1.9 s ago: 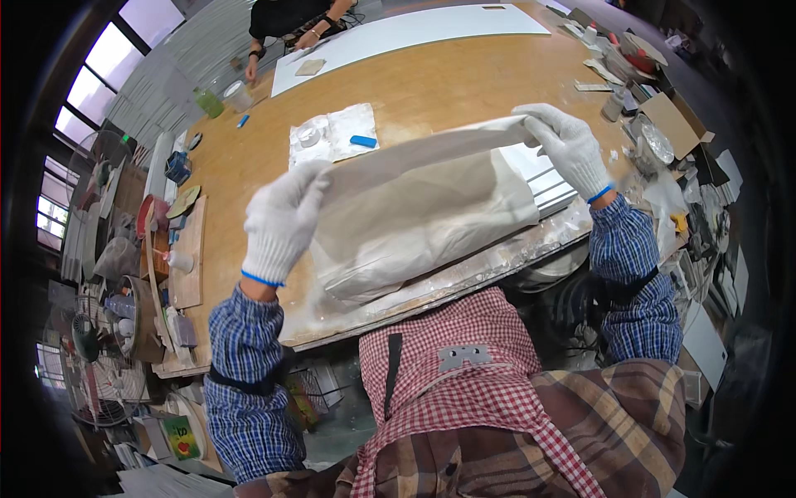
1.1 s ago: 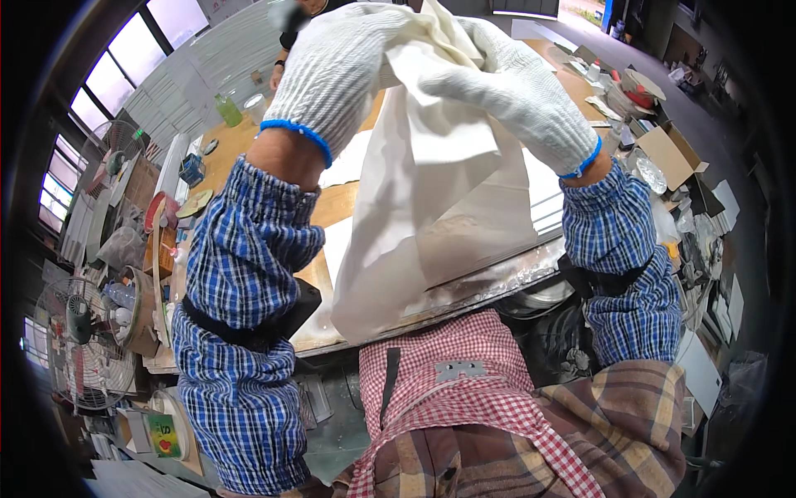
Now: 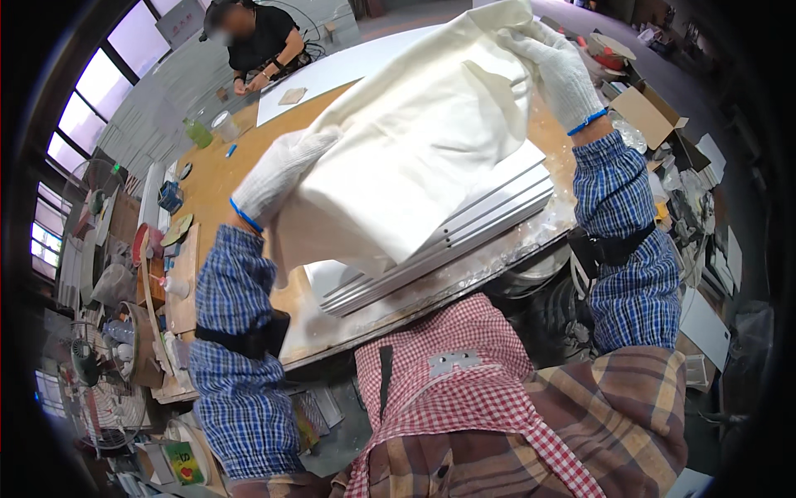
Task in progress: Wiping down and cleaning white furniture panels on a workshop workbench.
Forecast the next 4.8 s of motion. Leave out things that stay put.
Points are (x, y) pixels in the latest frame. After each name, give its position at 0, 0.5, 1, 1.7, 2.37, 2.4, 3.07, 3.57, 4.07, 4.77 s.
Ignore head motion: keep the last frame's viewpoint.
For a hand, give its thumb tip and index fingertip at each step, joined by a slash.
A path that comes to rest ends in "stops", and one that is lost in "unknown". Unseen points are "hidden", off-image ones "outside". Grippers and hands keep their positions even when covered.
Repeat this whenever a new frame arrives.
large off-white cloth: (410, 143) (394, 155) (332, 211) (260, 232) (203, 277) (202, 279) (208, 183) (67, 219) (82, 227) (167, 152)
left hand: (329, 139)/(338, 148) (340, 182)/(339, 171) (341, 157)/(344, 151) (307, 248)/(295, 240) (274, 250)/(268, 217) (270, 250)/(268, 221) (253, 203)/(259, 192) (135, 236)/(138, 232) (146, 220)/(149, 218) (190, 147)/(190, 151)
right hand: (507, 35)/(495, 23) (485, 85)/(478, 80) (388, 221)/(374, 136) (339, 202)/(332, 198) (272, 246)/(286, 226) (272, 247)/(285, 228) (313, 175)/(309, 168) outside outside (269, 192)/(272, 178)

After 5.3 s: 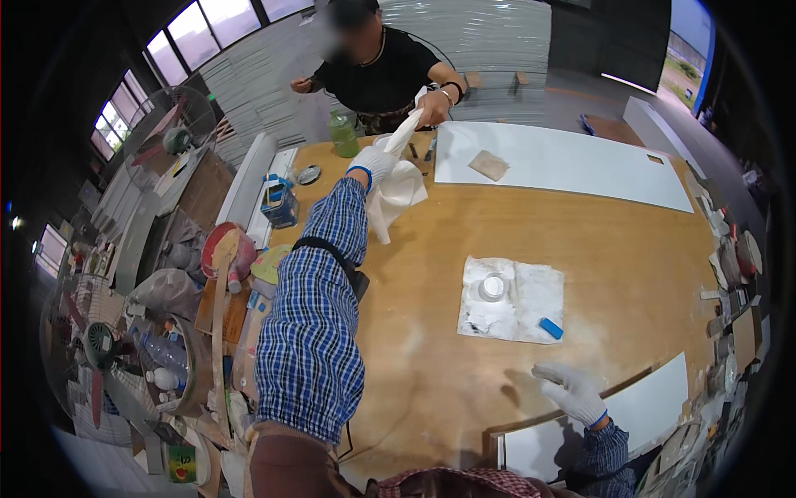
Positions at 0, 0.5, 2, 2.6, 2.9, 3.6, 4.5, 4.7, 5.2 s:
large off-white cloth: (398, 181) (440, 161) (628, 190) stops
left hand: (392, 163)/(383, 163) (431, 172)/(418, 173) (469, 448)/(456, 442) (472, 451)/(459, 446) (472, 452)/(461, 447) (472, 454)/(463, 451) stops

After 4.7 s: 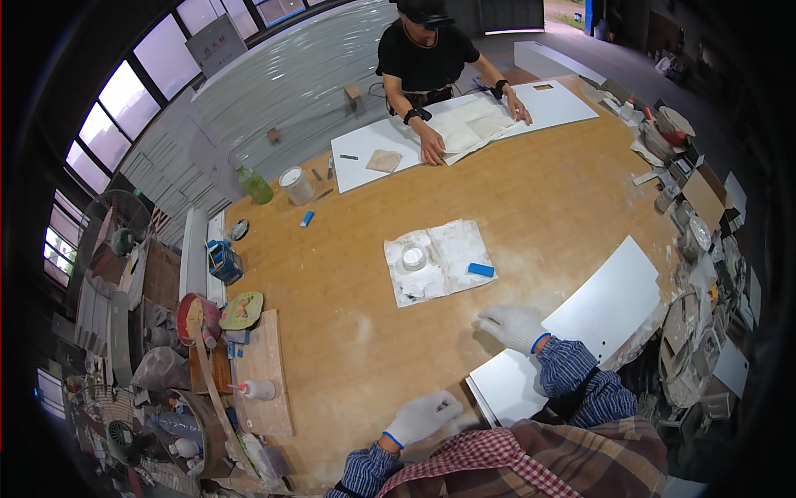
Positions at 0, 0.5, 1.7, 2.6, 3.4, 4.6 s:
left hand: (457, 407)/(453, 408) (457, 407)/(454, 408) (461, 410)/(458, 411) (466, 414)/(462, 412) (473, 418)/(465, 418) (475, 416)/(471, 418)

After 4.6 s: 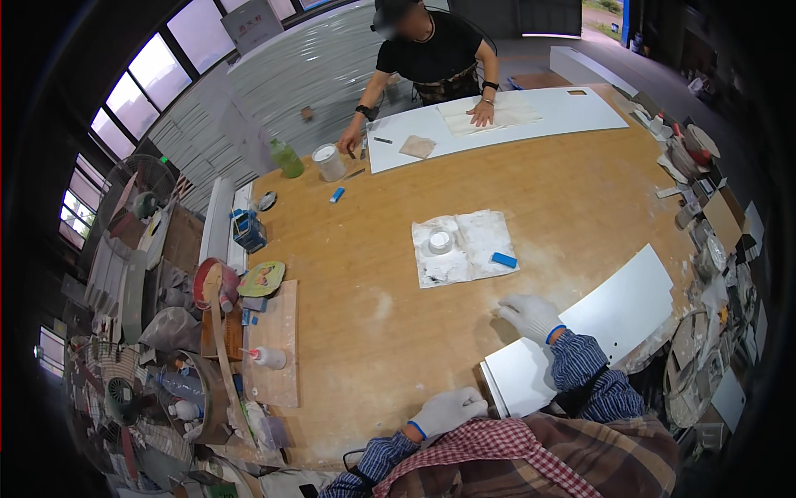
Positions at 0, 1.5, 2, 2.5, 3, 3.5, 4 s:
left hand: (483, 404)/(479, 406) (489, 405)/(480, 406) (491, 428)/(486, 425) (426, 465)/(430, 457) (443, 454)/(446, 448) (441, 476)/(440, 469) (482, 397)/(467, 384)

